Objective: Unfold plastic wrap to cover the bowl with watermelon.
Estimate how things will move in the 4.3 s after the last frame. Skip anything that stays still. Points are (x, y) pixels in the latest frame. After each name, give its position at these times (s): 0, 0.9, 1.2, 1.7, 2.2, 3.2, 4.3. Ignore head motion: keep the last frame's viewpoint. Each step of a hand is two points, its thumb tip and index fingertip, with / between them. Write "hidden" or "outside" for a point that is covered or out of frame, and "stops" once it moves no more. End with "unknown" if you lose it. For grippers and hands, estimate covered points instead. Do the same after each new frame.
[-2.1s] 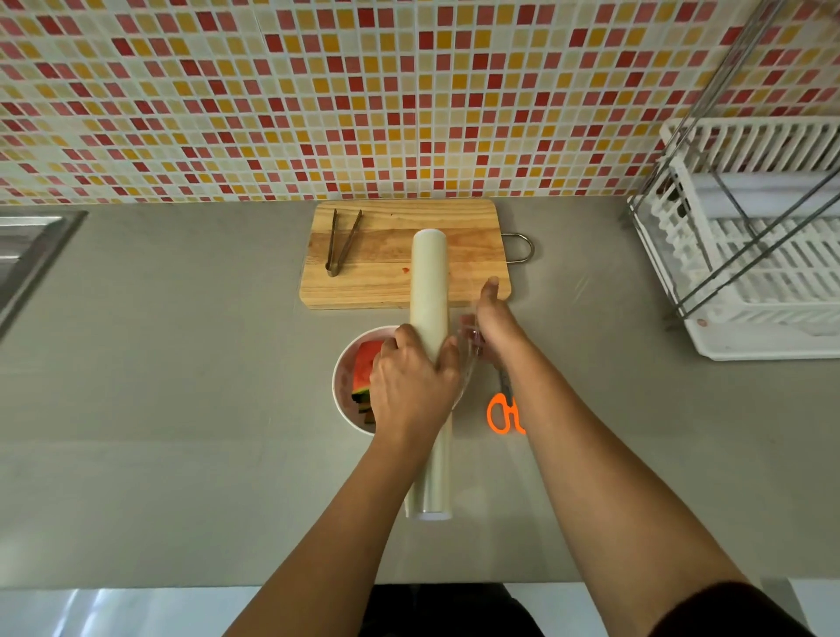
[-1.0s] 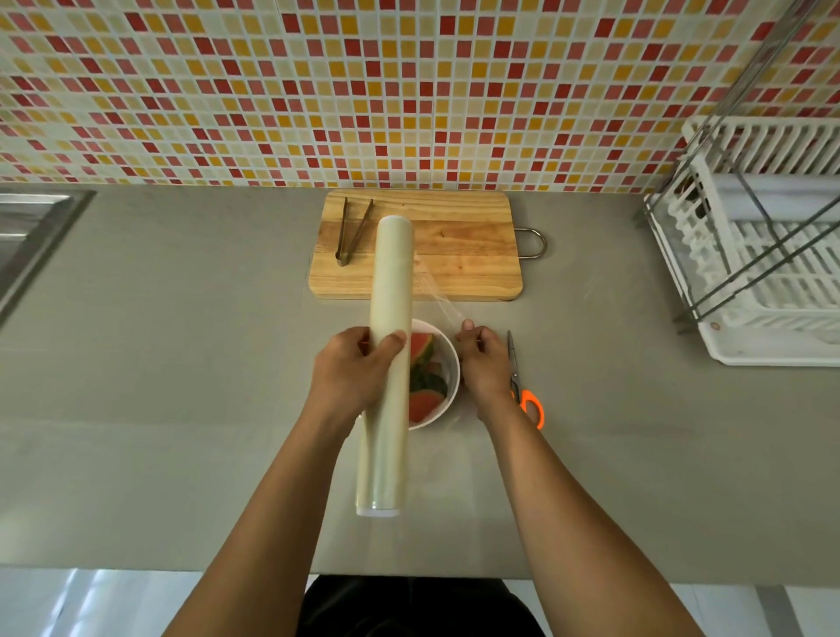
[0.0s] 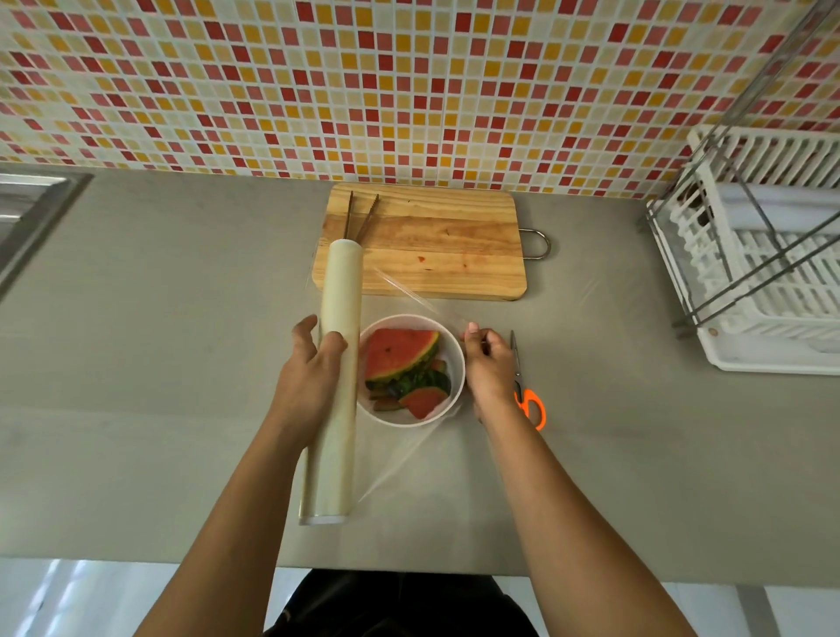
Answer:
roll of plastic wrap: (336, 373) (320, 373) (326, 379) (327, 378) (327, 378) (325, 373) (325, 354)
left hand: (339, 334)/(316, 314) (317, 332)/(326, 349) (316, 341)/(316, 325) (318, 338)/(319, 320) (317, 339)/(318, 321) (335, 344)/(317, 346) (333, 352)/(324, 361)
right hand: (471, 322)/(460, 345) (475, 325)/(464, 344) (472, 332)/(458, 351) (461, 337)/(463, 321) (473, 335)/(467, 327) (465, 351)/(437, 354) (398, 418)/(393, 433)

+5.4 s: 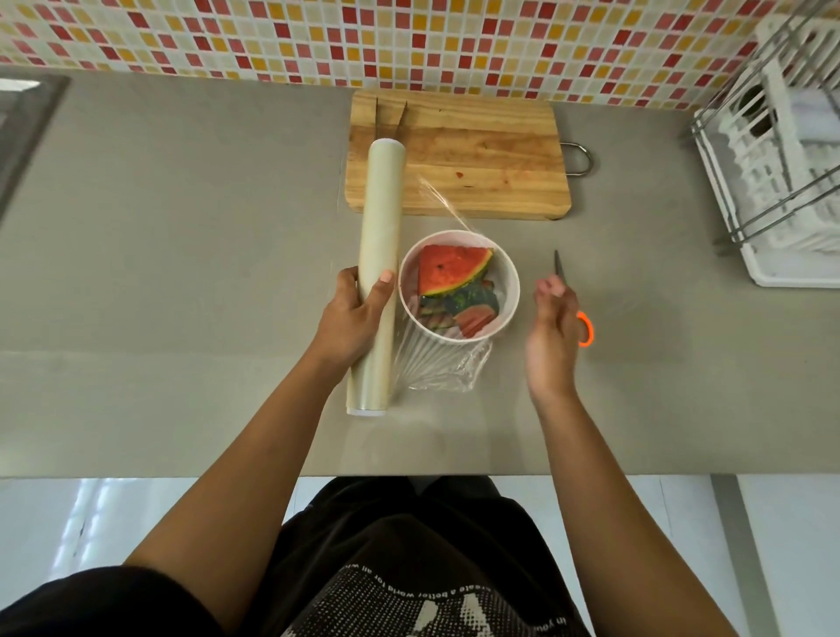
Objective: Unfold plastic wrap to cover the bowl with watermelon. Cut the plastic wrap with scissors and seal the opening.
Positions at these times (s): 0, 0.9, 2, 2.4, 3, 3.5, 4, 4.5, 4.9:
roll of plastic wrap: (378, 273) (390, 259) (396, 247) (395, 247) (398, 249) (399, 253) (393, 252) (392, 256) (390, 261)
white bowl of watermelon: (459, 286) (472, 261) (478, 254) stops
left hand: (387, 270)/(374, 274) (403, 277)/(386, 287) (406, 270)/(399, 289) (405, 271)/(400, 291) (403, 276)/(398, 290) (404, 276)/(401, 292) (394, 276)/(394, 289) (400, 282)/(390, 292) (397, 286)/(381, 290)
right hand: (552, 288)/(539, 280) (535, 247)/(515, 249) (464, 311)/(456, 282) (437, 340)/(425, 340) (418, 356)/(418, 351) (431, 371)/(427, 372) (437, 374)/(432, 372) (484, 337)/(489, 319) (569, 324)/(584, 324)

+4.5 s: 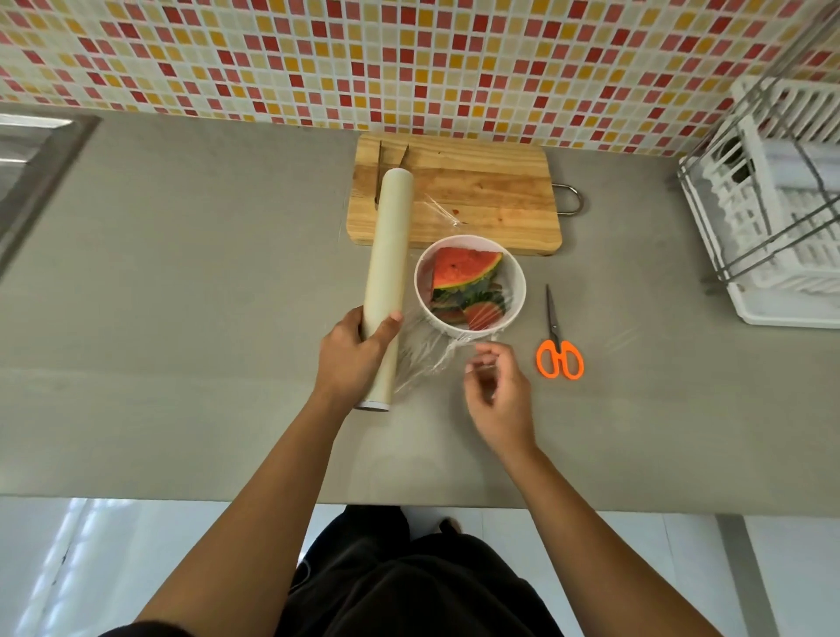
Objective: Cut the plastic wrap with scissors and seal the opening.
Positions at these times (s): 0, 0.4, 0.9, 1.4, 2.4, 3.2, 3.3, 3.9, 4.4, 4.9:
roll of plastic wrap: (386, 286) (385, 291) (384, 294) (383, 293) (379, 293) (378, 295) (378, 294) (381, 293) (377, 291) (368, 295)
orange-handled scissors: (556, 338) (559, 341) (513, 321) (440, 398) (385, 430) (392, 407) (392, 402) (397, 368) (396, 341) (387, 318)
left hand: (393, 311)/(383, 320) (390, 315)/(375, 318) (383, 314)/(377, 336) (380, 312)/(369, 347) (379, 307)/(370, 340) (380, 309)/(371, 346) (379, 309)/(372, 346) (372, 310)/(375, 341) (367, 310)/(373, 332) (357, 319)/(364, 337)
right hand: (474, 367)/(479, 349) (559, 355)/(574, 356) (499, 354)/(504, 326) (418, 421)/(437, 416) (369, 440)/(374, 451) (377, 415)/(382, 428) (380, 410)/(384, 421) (384, 372)/(391, 386) (383, 341)/(392, 357) (374, 320)/(380, 336)

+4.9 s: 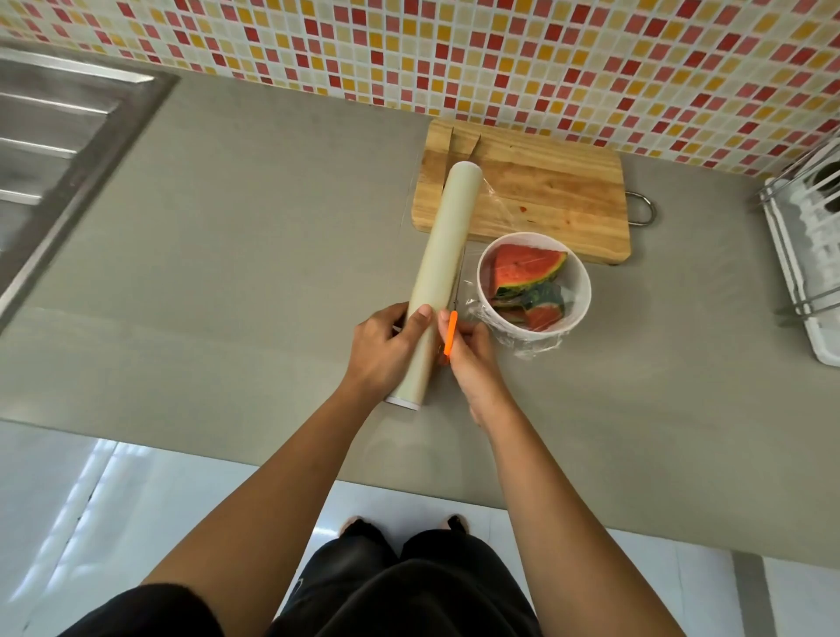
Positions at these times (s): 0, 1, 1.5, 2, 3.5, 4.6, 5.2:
roll of plastic wrap: (436, 284) (424, 284) (419, 286) (414, 285) (362, 281) (321, 296) (312, 295)
orange-handled scissors: (454, 310) (443, 316) (447, 288) (445, 281) (434, 229) (371, 347) (388, 344)
left hand: (423, 306)/(425, 326) (407, 296)/(408, 326) (401, 297)/(407, 325) (395, 293)/(401, 320) (332, 290)/(345, 301) (301, 307)/(296, 337) (432, 287)/(447, 310)
right hand: (440, 310)/(442, 327) (433, 312)/(435, 334) (436, 282)/(436, 311) (434, 276)/(434, 303) (421, 220)/(411, 248) (366, 354)/(387, 352) (621, 234)/(606, 250)

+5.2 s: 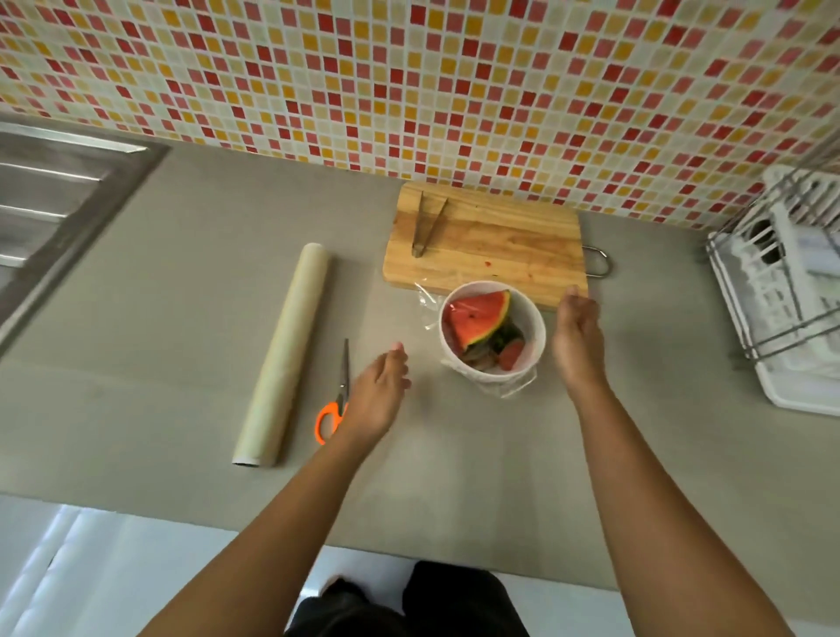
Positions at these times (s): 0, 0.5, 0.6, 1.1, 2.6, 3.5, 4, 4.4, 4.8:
white bowl of watermelon: (492, 332) (492, 348) (484, 354) (487, 355) (487, 354) (483, 353) (486, 349) (482, 346) (479, 344)
left hand: (397, 342)/(413, 363) (412, 313)/(449, 333) (418, 305)/(454, 328) (445, 320)/(450, 336) (448, 286)/(440, 311) (430, 285)/(411, 308) (411, 288)/(455, 330) (418, 292)/(438, 321) (388, 303)/(401, 318)
right hand: (571, 291)/(561, 304) (564, 336)/(517, 348) (562, 361)/(507, 377) (527, 296)/(506, 316) (520, 294)/(503, 309) (526, 295)/(510, 302) (533, 302)/(518, 304) (542, 309)/(515, 317) (541, 323)/(525, 316)

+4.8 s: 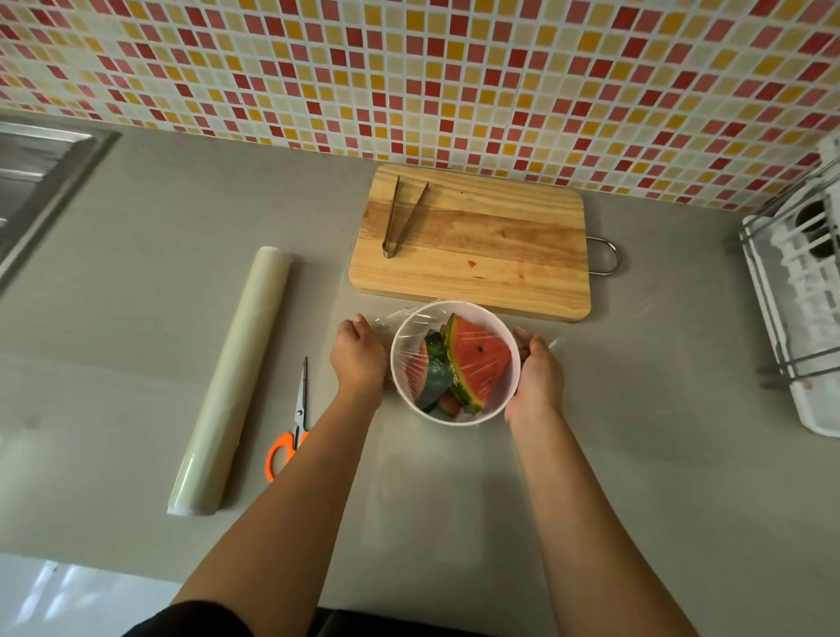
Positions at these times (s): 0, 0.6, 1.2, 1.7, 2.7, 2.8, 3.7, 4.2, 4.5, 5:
white bowl of watermelon: (455, 363) (456, 362) (455, 363) (456, 372) (456, 375) (456, 375) (455, 373) (455, 374) (456, 376) (448, 382)
left hand: (352, 315)/(370, 330) (430, 271)/(438, 283) (449, 285)/(440, 302) (425, 294)/(425, 318) (415, 323)/(427, 311) (415, 322)/(428, 311) (402, 328)/(428, 315) (398, 326)/(425, 317) (326, 311)/(340, 329) (376, 305)/(398, 321)
right hand: (530, 336)/(509, 331) (507, 324)/(491, 341) (506, 313)/(495, 326) (502, 305)/(484, 321) (605, 342)/(580, 315) (558, 350)/(525, 311) (538, 343)/(519, 331) (562, 327)/(492, 356) (541, 294)/(492, 312) (519, 345)/(512, 359)

